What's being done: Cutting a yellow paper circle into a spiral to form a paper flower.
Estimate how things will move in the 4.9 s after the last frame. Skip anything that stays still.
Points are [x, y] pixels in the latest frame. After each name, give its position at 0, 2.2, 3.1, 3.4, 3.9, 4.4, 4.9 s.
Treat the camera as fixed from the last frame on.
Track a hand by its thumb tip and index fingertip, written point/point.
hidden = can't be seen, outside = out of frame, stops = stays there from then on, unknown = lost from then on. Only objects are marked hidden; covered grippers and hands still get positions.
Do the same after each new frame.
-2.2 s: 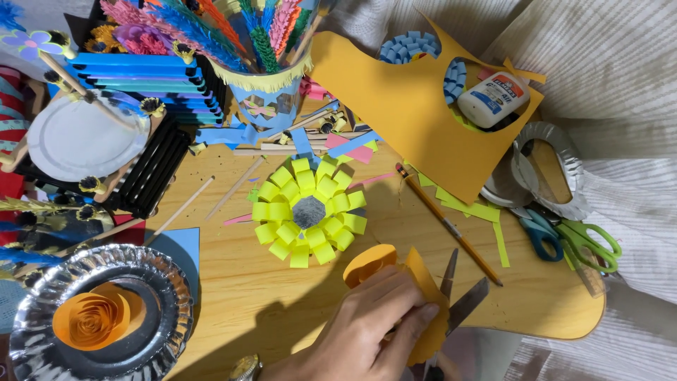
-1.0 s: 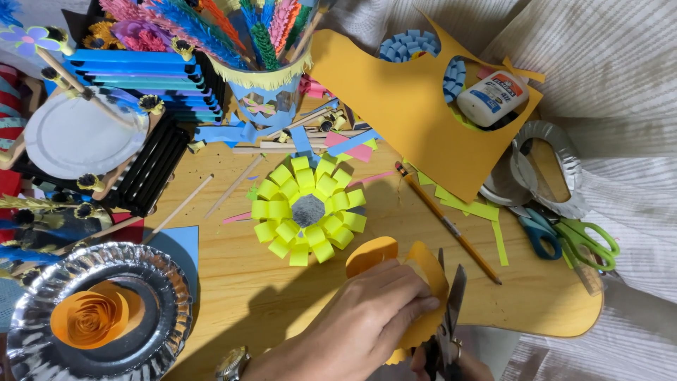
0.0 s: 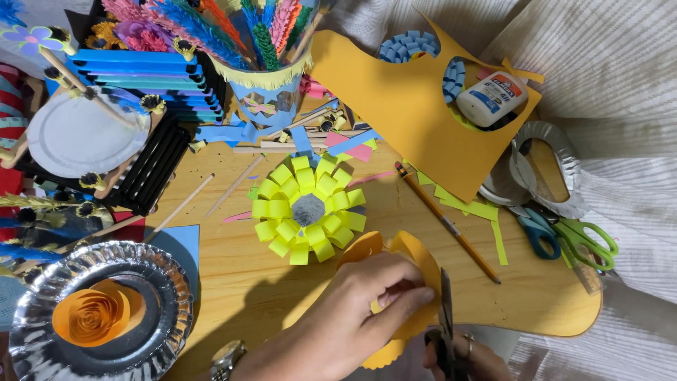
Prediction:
yellow-orange paper spiral: [415, 292] [418, 286] [409, 293] [409, 293] [403, 281] [412, 276] [414, 278]
black-handled scissors: [446, 330] [441, 323] [444, 330] [440, 324] [438, 333] [433, 325] [430, 322]
right hand: [435, 361]/[422, 368] [420, 338]/[412, 349] outside/[439, 374] outside/[443, 378] [428, 373]/[415, 344] [412, 366]/[398, 361] [406, 332]/[397, 373]

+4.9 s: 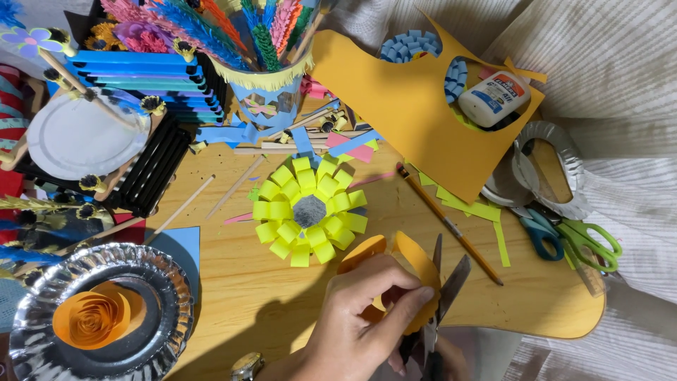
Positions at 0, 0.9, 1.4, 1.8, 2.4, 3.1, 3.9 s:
right hand: [408, 333]/[400, 374] [416, 329]/[395, 364] [416, 341]/[399, 368] [415, 330]/[403, 360] [420, 325]/[408, 353] [441, 364]/[422, 362] [437, 362]/[414, 360]

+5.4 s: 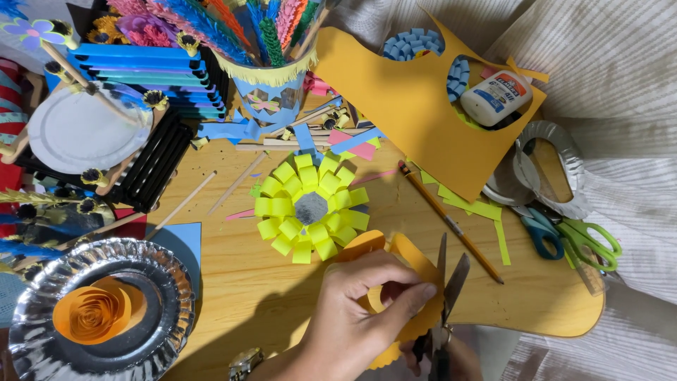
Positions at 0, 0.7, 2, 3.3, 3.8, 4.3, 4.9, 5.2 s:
yellow-orange paper spiral: [413, 292] [411, 300] [410, 299] [409, 300] [407, 297] [401, 259] [367, 176] [364, 189]
black-handled scissors: [441, 322] [444, 327] [436, 318] [441, 319] [444, 317] [446, 272] [400, 206] [400, 223]
left hand: [430, 287]/[423, 299] [427, 293]/[418, 310] [431, 283]/[427, 295] [431, 287]/[421, 300] [427, 283]/[420, 294] [429, 244]/[421, 251] [379, 168]/[374, 184] [377, 183]/[372, 196]
right hand: [415, 344]/[406, 346] [449, 349]/[429, 358] [418, 329]/[401, 350] [427, 335]/[415, 344] [439, 357]/[425, 346] [460, 342]/[424, 301] [409, 255]/[386, 232] [401, 273]/[392, 246]

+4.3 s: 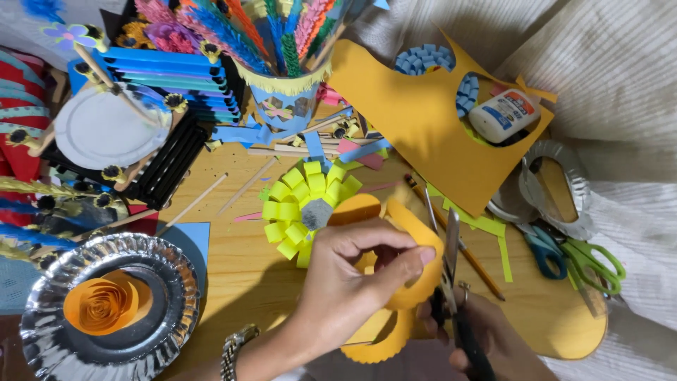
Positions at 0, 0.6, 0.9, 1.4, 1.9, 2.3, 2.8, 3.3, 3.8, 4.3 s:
yellow-orange paper spiral: [404, 269] [375, 186] [371, 198] [370, 186] [364, 193] [361, 193] [374, 203] [382, 213] [381, 208] [371, 193]
black-handled scissors: [447, 284] [405, 217] [404, 233] [408, 218] [408, 229] [409, 231] [416, 229] [418, 235] [416, 229] [412, 227]
left hand: [432, 255]/[424, 262] [387, 179]/[381, 194] [384, 193]/[378, 205] [385, 187]/[380, 198] [380, 194]/[375, 208] [378, 197]/[375, 208] [393, 197]/[390, 211] [398, 205]/[400, 209] [397, 202]/[394, 211] [387, 192]/[382, 208]
right hand: [458, 354]/[424, 311] [412, 265]/[390, 241] [402, 282]/[395, 255] [419, 262]/[401, 246] [414, 284]/[410, 257] [421, 286]/[410, 259] [414, 280]/[392, 243] [408, 281]/[390, 241] [411, 271]/[391, 231] [406, 282]/[397, 245]

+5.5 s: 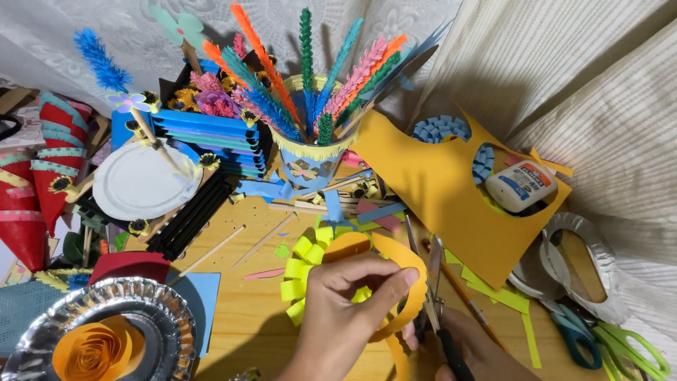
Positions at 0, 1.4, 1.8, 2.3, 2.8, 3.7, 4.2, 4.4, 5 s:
yellow-orange paper spiral: [398, 284] [394, 276] [388, 271] [387, 271] [437, 258] [406, 304] [391, 307] [388, 308] [402, 304]
black-handled scissors: [432, 303] [430, 297] [432, 297] [433, 302] [475, 281] [445, 307] [433, 311] [432, 312] [437, 303]
left hand: [415, 275]/[414, 285] [413, 273]/[407, 285] [406, 270]/[402, 285] [405, 271]/[402, 288] [409, 295]/[414, 272] [416, 275]/[420, 281] [409, 276]/[390, 291] [409, 275]/[375, 295] [411, 273]/[410, 272]
right hand: [429, 370]/[416, 342] [425, 372]/[418, 331] [430, 370]/[426, 336] [430, 370]/[430, 336] [460, 336]/[449, 311] [440, 365]/[414, 325] [455, 376]/[420, 337] outside/[425, 341] [443, 359]/[411, 328]

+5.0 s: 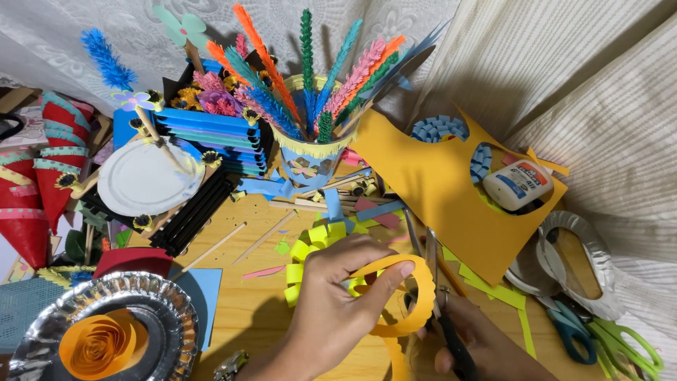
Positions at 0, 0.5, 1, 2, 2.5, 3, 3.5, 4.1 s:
yellow-orange paper spiral: [400, 296] [402, 296] [390, 291] [370, 302] [374, 290] [376, 291] [369, 294] [387, 292]
left hand: [409, 267]/[408, 266] [410, 268]/[411, 268] [401, 260]/[401, 257] [396, 275]/[356, 295] [399, 277]/[407, 270] [401, 273]/[413, 267] [394, 278]/[365, 303] [412, 269]/[404, 287]
right hand: [440, 351]/[410, 323] [425, 341]/[403, 306] [421, 353]/[420, 330] [442, 369]/[425, 339] [449, 363]/[420, 333] [433, 361]/[418, 333] [443, 361]/[421, 339] [445, 355]/[420, 330]

